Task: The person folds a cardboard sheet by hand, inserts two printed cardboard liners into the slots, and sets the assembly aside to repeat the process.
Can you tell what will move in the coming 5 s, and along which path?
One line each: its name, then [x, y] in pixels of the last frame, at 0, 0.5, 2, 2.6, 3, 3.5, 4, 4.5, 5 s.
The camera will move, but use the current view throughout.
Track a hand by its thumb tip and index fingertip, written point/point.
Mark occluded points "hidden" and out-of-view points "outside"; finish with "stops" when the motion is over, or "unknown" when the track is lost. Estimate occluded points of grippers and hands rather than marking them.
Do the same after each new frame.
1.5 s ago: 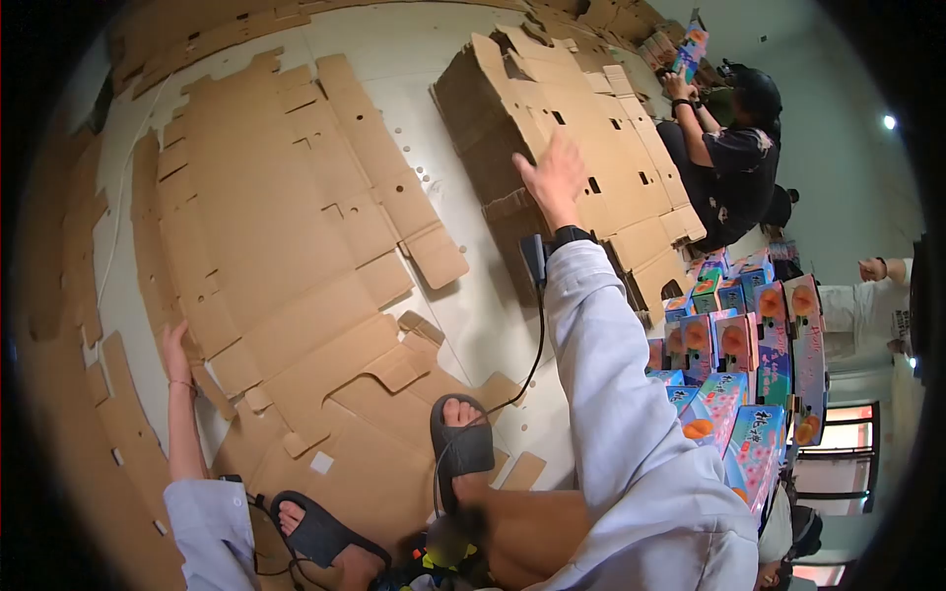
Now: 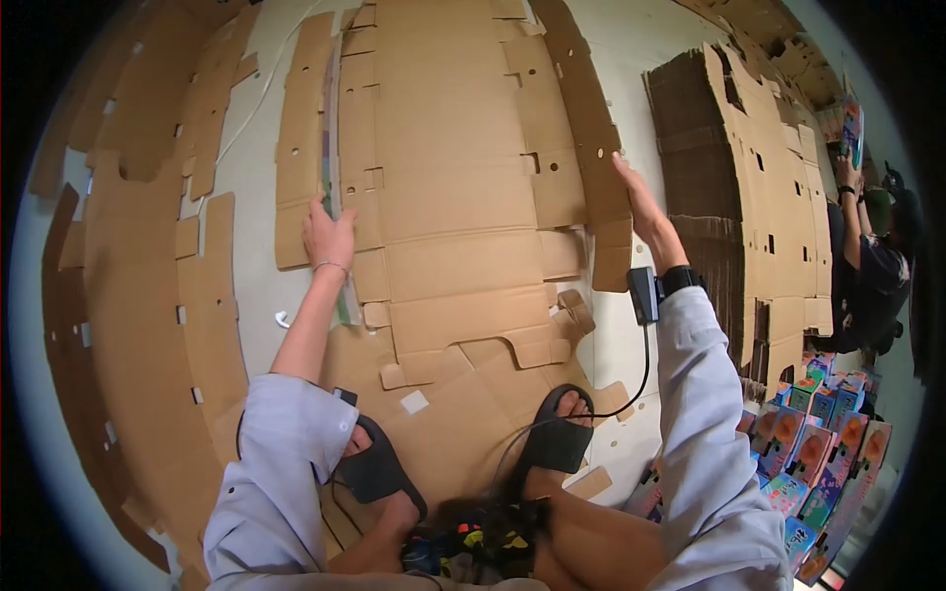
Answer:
die-cut cardboard box sheet with colorful printed side: [451, 163] [440, 153] [437, 138] [438, 151] [446, 182] [443, 188] [443, 188] [445, 186] [445, 172]
left hand: [350, 211]/[319, 196] [391, 201]/[363, 165] [369, 192]/[341, 196] [328, 201]/[339, 224] [298, 274]/[289, 262] [372, 370]/[391, 335] [384, 354]/[397, 312] [378, 300]/[373, 288] [386, 268]/[372, 269]
right hand: [615, 156]/[592, 165] [521, 178]/[546, 146] [546, 162]/[552, 169] [576, 174]/[566, 206] [645, 196]/[647, 194] [571, 337]/[532, 301] [553, 334]/[539, 291] [564, 267]/[562, 272] [552, 243]/[553, 249]

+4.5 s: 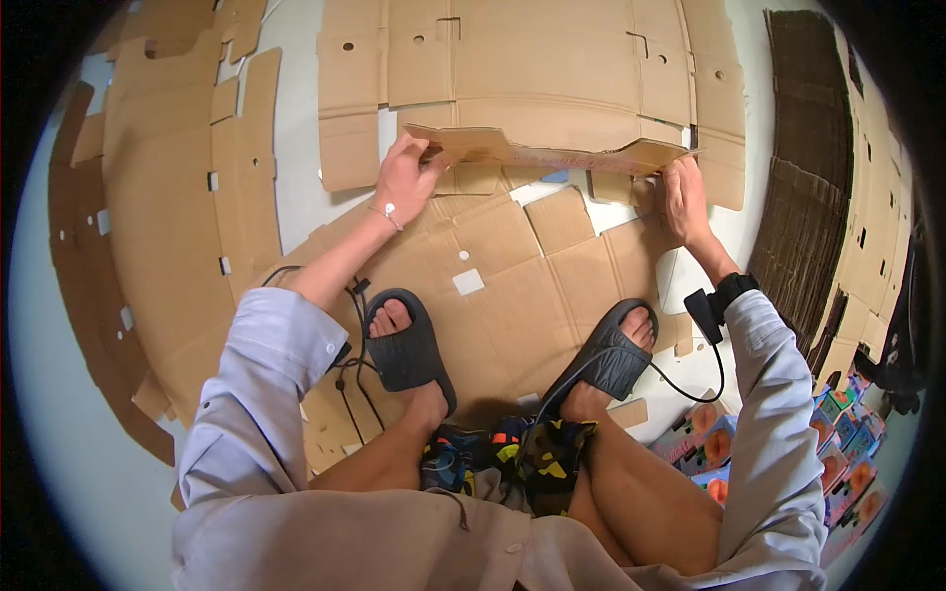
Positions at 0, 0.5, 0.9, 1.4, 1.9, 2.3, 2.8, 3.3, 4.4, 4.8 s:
die-cut cardboard box sheet with colorful printed side: [544, 41] [544, 29] [545, 22] [549, 18] [552, 21] [542, 25] [544, 27] [542, 24] [536, 29] outside
left hand: [444, 158]/[440, 143] [459, 123]/[441, 123] [468, 103]/[447, 95] [447, 157]/[452, 96] [434, 110]/[415, 59] [443, 173]/[503, 122] [441, 167]/[481, 108] [477, 125]/[480, 99] outside outside
right hand: [669, 167]/[663, 172] [658, 137]/[655, 145] [639, 109]/[653, 140] [670, 163]/[665, 128] [686, 109]/[691, 99] [659, 174]/[626, 135] [659, 168]/[641, 139] [638, 133]/[636, 119] outside outside

